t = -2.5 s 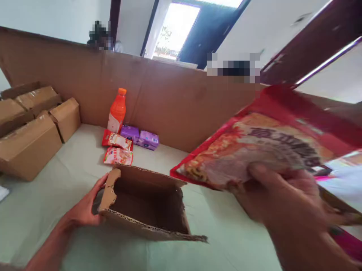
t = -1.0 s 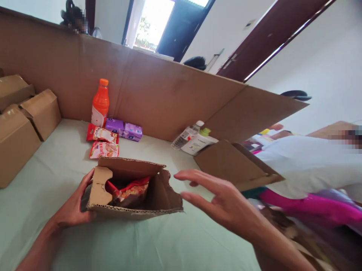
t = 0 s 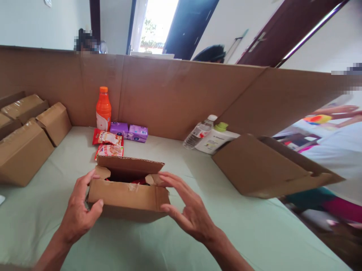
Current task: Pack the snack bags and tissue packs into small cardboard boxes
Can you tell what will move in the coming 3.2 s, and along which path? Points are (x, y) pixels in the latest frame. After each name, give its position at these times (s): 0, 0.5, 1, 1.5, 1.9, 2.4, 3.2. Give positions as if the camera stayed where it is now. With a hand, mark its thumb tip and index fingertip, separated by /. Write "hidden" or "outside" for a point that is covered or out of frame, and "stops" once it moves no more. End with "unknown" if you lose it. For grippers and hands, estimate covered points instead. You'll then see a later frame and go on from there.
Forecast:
small cardboard box: (130, 192) (125, 191) (113, 193) (61, 161) (70, 129) (67, 128) (67, 128)
left hand: (98, 196)/(95, 170) (98, 196)/(98, 168) (96, 220)/(100, 190) (58, 177)/(53, 167) (73, 135)/(66, 131) (86, 159)/(69, 151) (138, 230)/(131, 195)
right hand: (160, 204)/(158, 177) (152, 206)/(144, 182) (142, 205)/(133, 180) (84, 164)/(87, 148) (100, 179)/(95, 170) (96, 176)/(93, 169) unknown

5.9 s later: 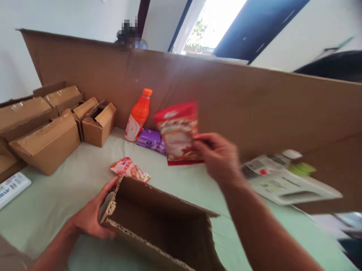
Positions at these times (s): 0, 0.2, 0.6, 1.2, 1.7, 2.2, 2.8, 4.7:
long cardboard box: (161, 230) (162, 240) (161, 241) (160, 215) (162, 215) (165, 236) (161, 231) (133, 205)
red and white snack bag: (179, 134) (273, 160) (150, 217) (144, 213) stops
pink snack bag: (130, 169) (130, 169) (130, 169) (130, 169) (135, 173) (204, 214) (146, 234) hidden
left hand: (115, 245)/(117, 180) (113, 247)/(117, 180) (113, 252)/(116, 181) (117, 256)/(116, 188) (115, 248)/(117, 186) (120, 250)/(118, 183) (120, 247)/(120, 184) (102, 227)/(105, 202)
right hand: (189, 144)/(191, 144) (263, 186)/(270, 185) (183, 223)/(184, 237) (180, 169)/(173, 171) (141, 168)/(143, 170) (222, 232)/(223, 234) (220, 243)/(207, 237) (157, 214)/(158, 196)

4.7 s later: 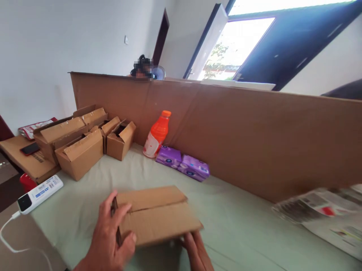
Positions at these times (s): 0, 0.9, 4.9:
long cardboard box: (156, 218) (96, 163) (96, 163)
left hand: (126, 231)/(130, 207) (95, 225)/(93, 203) outside
right hand: (182, 235)/(182, 216) (101, 224)/(101, 207) unknown

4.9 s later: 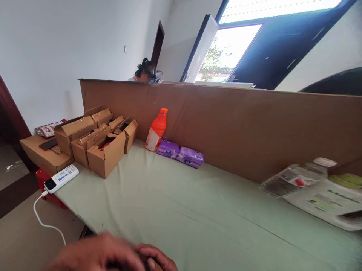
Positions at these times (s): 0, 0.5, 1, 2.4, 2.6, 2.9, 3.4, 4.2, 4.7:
red and white snack bag: (106, 142) (106, 142) (106, 142) (106, 142) (106, 142) (106, 142) (103, 150) (105, 149) hidden
pink snack bag: hidden hidden hidden (163, 147) (163, 165) stops
left hand: (130, 259)/(135, 242) (106, 151)/(105, 150) (104, 165)/(103, 163) (127, 172)/(124, 160) (128, 173)/(125, 161) (127, 173)/(124, 161) (127, 173)/(123, 161) (127, 173)/(123, 160) (130, 176)/(125, 162)

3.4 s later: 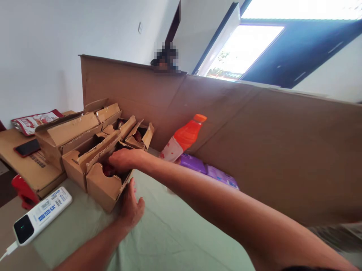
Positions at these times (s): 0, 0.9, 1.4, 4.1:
red and white snack bag: (109, 169) (113, 166) hidden (231, 209)
white power bank: (43, 215) (43, 215) (43, 215) (52, 200)
left hand: (139, 199)/(133, 178) (139, 198)/(132, 177) (142, 203)/(135, 180) (60, 215)/(54, 199)
right hand: (111, 172)/(110, 169) (114, 164)/(111, 161) (114, 171)/(113, 172) (213, 262)/(206, 261)

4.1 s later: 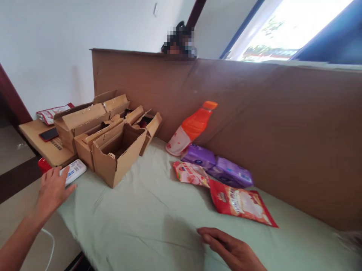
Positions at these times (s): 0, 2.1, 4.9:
white power bank: (69, 174) (80, 166) (80, 166)
left hand: (74, 184)/(70, 172) (152, 157)/(148, 145) (155, 152)/(152, 148)

